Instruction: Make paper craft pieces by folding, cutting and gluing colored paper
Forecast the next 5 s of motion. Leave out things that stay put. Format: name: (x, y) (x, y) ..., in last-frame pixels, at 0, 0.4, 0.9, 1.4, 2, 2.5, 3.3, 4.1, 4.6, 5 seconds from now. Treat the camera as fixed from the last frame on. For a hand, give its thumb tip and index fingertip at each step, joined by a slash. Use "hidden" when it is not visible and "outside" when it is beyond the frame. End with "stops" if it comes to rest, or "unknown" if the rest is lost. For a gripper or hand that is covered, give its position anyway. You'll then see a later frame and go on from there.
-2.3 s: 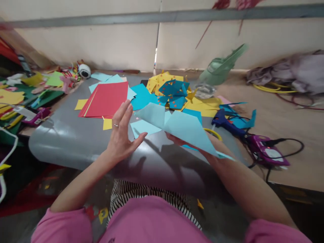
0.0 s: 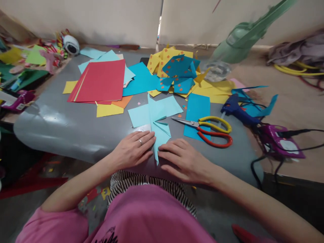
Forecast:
left hand: (151, 151)/(157, 139) (153, 156)/(158, 150) (153, 153)/(155, 151) (150, 136)/(150, 136) (149, 133)/(151, 129) (151, 139)/(154, 132) (150, 141)/(152, 133) (147, 140)/(150, 130) (153, 143)/(151, 131) (157, 126)/(151, 125)
right hand: (163, 163)/(158, 155) (165, 161)/(161, 147) (165, 155)/(162, 145) (164, 144)/(165, 144) (165, 144)/(158, 139) (165, 145)/(158, 139) (164, 145)/(158, 138) (165, 145)/(157, 137) (165, 144)/(159, 137) (165, 125)/(161, 125)

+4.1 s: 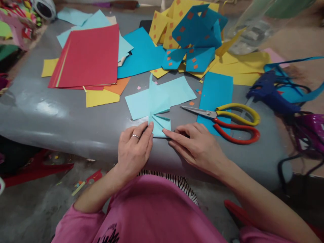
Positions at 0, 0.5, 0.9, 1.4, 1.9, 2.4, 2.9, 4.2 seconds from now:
folded light blue paper piece: (159, 117) (159, 117) (166, 114) (185, 93) (160, 104) (155, 114) (156, 115) (157, 108)
light blue rectangular paper strip: (167, 94) (167, 94) (167, 94) (155, 125) (161, 131) stops
left hand: (149, 135)/(154, 123) (157, 138)/(154, 124) (164, 120)/(155, 117) (190, 65)/(181, 70) (180, 90)/(172, 92) (175, 102)/(171, 105) (177, 107)/(171, 109) (179, 90)/(173, 91)
right hand: (172, 141)/(162, 130) (172, 140)/(164, 131) (175, 118)/(168, 117) (289, 18)/(211, 74) (186, 96)/(184, 104) (176, 103)/(179, 112) (177, 102)/(182, 113) (180, 102)/(182, 97)

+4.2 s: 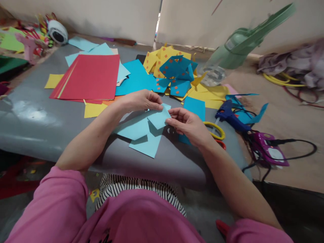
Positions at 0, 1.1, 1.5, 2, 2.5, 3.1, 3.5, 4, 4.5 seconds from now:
folded light blue paper piece: (147, 122) (151, 130) (149, 135) (149, 132) (148, 128) (158, 108) (158, 109) (155, 114) (151, 120)
left hand: (164, 108)/(160, 109) (167, 111)/(164, 113) (165, 117)/(161, 119) (165, 114)/(160, 116) (165, 109)/(158, 111) (158, 103)/(158, 103) (159, 99)/(156, 102) (162, 105)/(158, 106) (173, 106)/(165, 111)
right hand: (164, 118)/(167, 114) (167, 115)/(168, 113) (165, 117)/(169, 123) (167, 114)/(168, 120) (167, 115)/(169, 120) (188, 98)/(179, 105) (178, 105)/(174, 106) (174, 107)/(171, 105) (169, 111)/(168, 113)

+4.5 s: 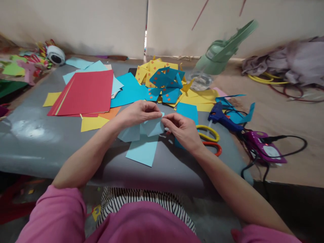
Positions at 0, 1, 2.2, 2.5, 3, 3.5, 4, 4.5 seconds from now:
folded light blue paper piece: (144, 128) (142, 130) (145, 126) (145, 127) (143, 127) (143, 132) (141, 130) (152, 107)
left hand: (163, 114)/(157, 119) (160, 117)/(157, 119) (159, 109)/(156, 110) (159, 108)/(155, 109) (158, 109)/(155, 111) (162, 122)/(159, 120) (158, 106)/(154, 116) (136, 105)/(133, 106)
right hand: (160, 119)/(161, 121) (159, 123)/(163, 129) (162, 119)/(164, 115) (163, 118)/(164, 117) (160, 118)/(164, 121) (157, 121)/(162, 125) (157, 121)/(162, 124) (176, 104)/(178, 108)

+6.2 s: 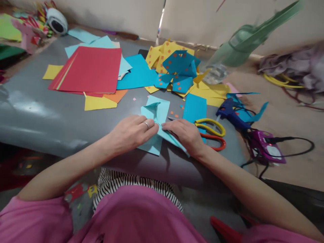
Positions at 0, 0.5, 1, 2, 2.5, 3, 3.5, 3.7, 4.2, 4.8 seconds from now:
folded light blue paper piece: (158, 127) (153, 125) (153, 122) (154, 119) (156, 121) (156, 117) (168, 114) (169, 115) (168, 117) (164, 116)
left hand: (151, 124)/(152, 129) (143, 135)/(143, 136) (144, 135)/(143, 136) (141, 139)/(151, 136) (142, 139)/(149, 137) (149, 124)/(146, 126) (148, 101)/(139, 113) (151, 103)/(141, 113) (151, 105)/(144, 112) (152, 100)/(148, 110)
right hand: (167, 129)/(159, 128) (163, 141)/(156, 141) (161, 139)/(162, 141) (159, 132)/(165, 138) (163, 134)/(162, 132) (156, 124)/(153, 122) (143, 91)/(158, 96) (142, 93)/(158, 99) (147, 97)/(158, 106) (153, 103)/(156, 102)

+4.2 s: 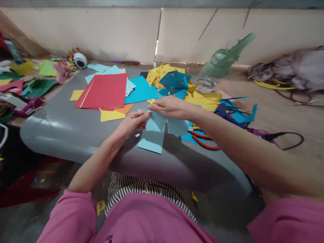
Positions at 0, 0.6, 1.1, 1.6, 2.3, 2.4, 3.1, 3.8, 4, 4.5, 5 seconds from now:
folded light blue paper piece: (167, 122) (164, 121) (163, 124) (160, 122) (160, 124) (159, 123) (162, 125) (167, 125) (169, 125) (170, 127) (166, 124)
left hand: (152, 114)/(147, 119) (153, 109)/(151, 118) (149, 110)/(149, 110) (150, 113)/(151, 113) (150, 113)/(151, 115) (149, 112)/(150, 114) (151, 112)/(154, 112) (157, 116)/(156, 113) (157, 115)/(157, 114) (157, 120)/(155, 122) (156, 110)/(154, 114)
right hand: (149, 108)/(159, 114) (154, 112)/(156, 111) (153, 110)/(153, 111) (154, 110)/(152, 114) (155, 111)/(153, 114) (154, 110)/(153, 112) (156, 110)/(154, 113) (159, 109)/(159, 112) (158, 109)/(160, 113) (157, 113)/(160, 116) (159, 115)/(164, 120)

